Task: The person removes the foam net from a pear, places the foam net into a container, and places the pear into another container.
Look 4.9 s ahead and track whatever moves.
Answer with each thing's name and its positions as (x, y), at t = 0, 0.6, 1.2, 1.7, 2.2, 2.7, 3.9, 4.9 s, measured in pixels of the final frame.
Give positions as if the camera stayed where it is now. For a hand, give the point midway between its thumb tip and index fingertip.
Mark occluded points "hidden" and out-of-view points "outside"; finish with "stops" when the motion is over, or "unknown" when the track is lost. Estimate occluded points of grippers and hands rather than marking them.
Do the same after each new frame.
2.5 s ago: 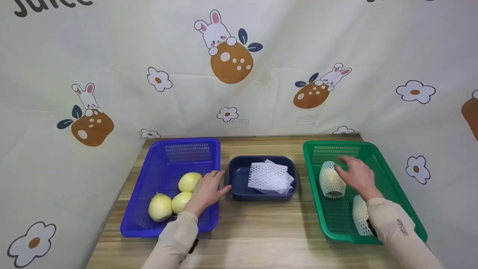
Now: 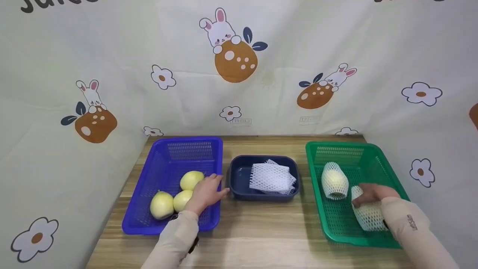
yellow pear: (368, 211) (337, 184) (276, 215) (271, 219) (270, 219) (269, 221) (262, 217) (261, 217)
white foam net: (368, 211) (338, 187) (275, 216) (270, 220) (269, 220) (269, 223) (262, 216) (262, 216)
left hand: (223, 186) (223, 185) (223, 186) (223, 187) (223, 187) (223, 187) (252, 213) (251, 209)
right hand: (353, 195) (321, 175) (266, 215) (260, 222) (259, 221) (257, 224) (262, 219) (264, 221)

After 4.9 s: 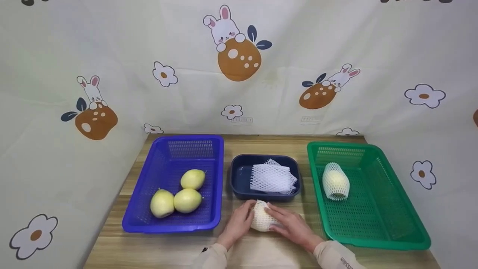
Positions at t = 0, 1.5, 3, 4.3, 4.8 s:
yellow pear: (262, 217) (261, 215) (262, 219) (256, 218) (251, 203)
white foam net: (263, 216) (265, 216) (267, 220) (276, 215) (284, 191)
left hand: (252, 209) (256, 216) (257, 218) (259, 220) (249, 204)
right hand: (265, 221) (264, 220) (264, 223) (280, 214) (290, 191)

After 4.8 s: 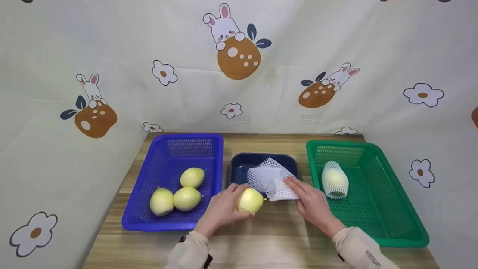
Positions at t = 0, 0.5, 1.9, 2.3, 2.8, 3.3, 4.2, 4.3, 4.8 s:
yellow pear: (250, 201) (229, 180) (182, 168) (178, 176) (178, 177) (178, 184) (170, 185) stops
white foam net: (283, 189) (288, 167) (270, 152) (265, 162) (268, 165) (269, 167) (276, 165) stops
left hand: (249, 202) (229, 182) (181, 170) (174, 179) (173, 181) (168, 180) (182, 165) (186, 163) (210, 165)
right hand: (289, 189) (294, 167) (275, 151) (267, 161) (265, 170) (265, 172) (276, 160) (283, 156) (325, 148)

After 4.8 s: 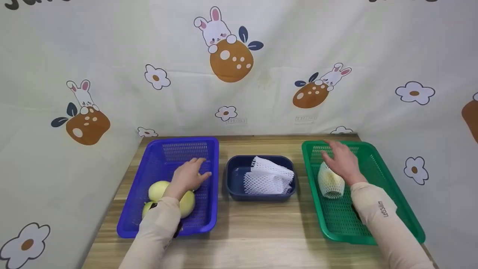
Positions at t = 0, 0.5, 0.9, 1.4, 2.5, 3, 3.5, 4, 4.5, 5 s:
yellow pear: (331, 180) (331, 180) (331, 180) (330, 181) (328, 179) (331, 169) (317, 154) (283, 170) (265, 207) (260, 211)
white foam net: (331, 181) (331, 181) (331, 181) (329, 181) (327, 181) (329, 171) (316, 155) (281, 169) (262, 206) (257, 210)
left hand: (205, 169) (220, 181) (221, 187) (221, 189) (220, 189) (221, 188) (221, 189) (221, 190) (221, 190) (234, 193)
right hand: (320, 149) (325, 162) (321, 167) (320, 172) (321, 179) (324, 168) (312, 153) (279, 172) (261, 210) (257, 214)

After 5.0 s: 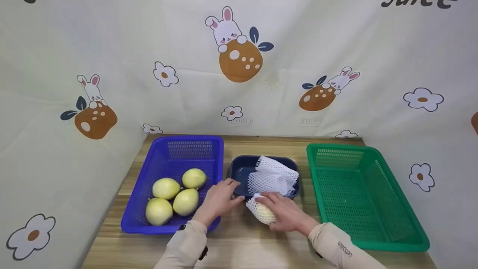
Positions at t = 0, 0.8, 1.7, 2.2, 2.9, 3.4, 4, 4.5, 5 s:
white foam net: (262, 210) (260, 215) (264, 218) stops
left hand: (239, 192) (249, 213) (254, 219) (255, 217) (256, 216) (256, 218) (250, 216) stops
right hand: (260, 214) (258, 220) (263, 222) (263, 223) (266, 221) stops

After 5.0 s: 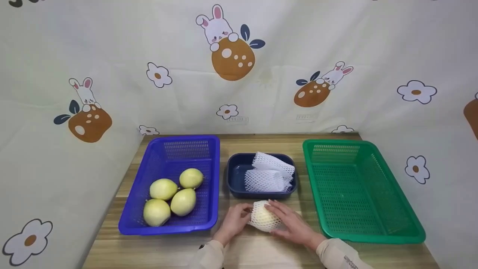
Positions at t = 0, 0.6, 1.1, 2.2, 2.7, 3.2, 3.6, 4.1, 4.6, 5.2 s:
yellow pear: (264, 217) (262, 216) (264, 217) (261, 218) (258, 218) (257, 217) (256, 216) (253, 216) (248, 208) (224, 179)
white foam net: (264, 216) (264, 216) (268, 217) (267, 219) (267, 223) (269, 224) (269, 221) (270, 220) (272, 208) (282, 163)
left hand: (249, 213) (249, 217) (254, 215) (255, 218) (254, 221) (254, 221) (254, 220) (253, 218) (250, 209) (223, 181)
right hand: (266, 221) (272, 219) (268, 221) (267, 221) (269, 222) (272, 220) (272, 219) (274, 216) (276, 205) (288, 165)

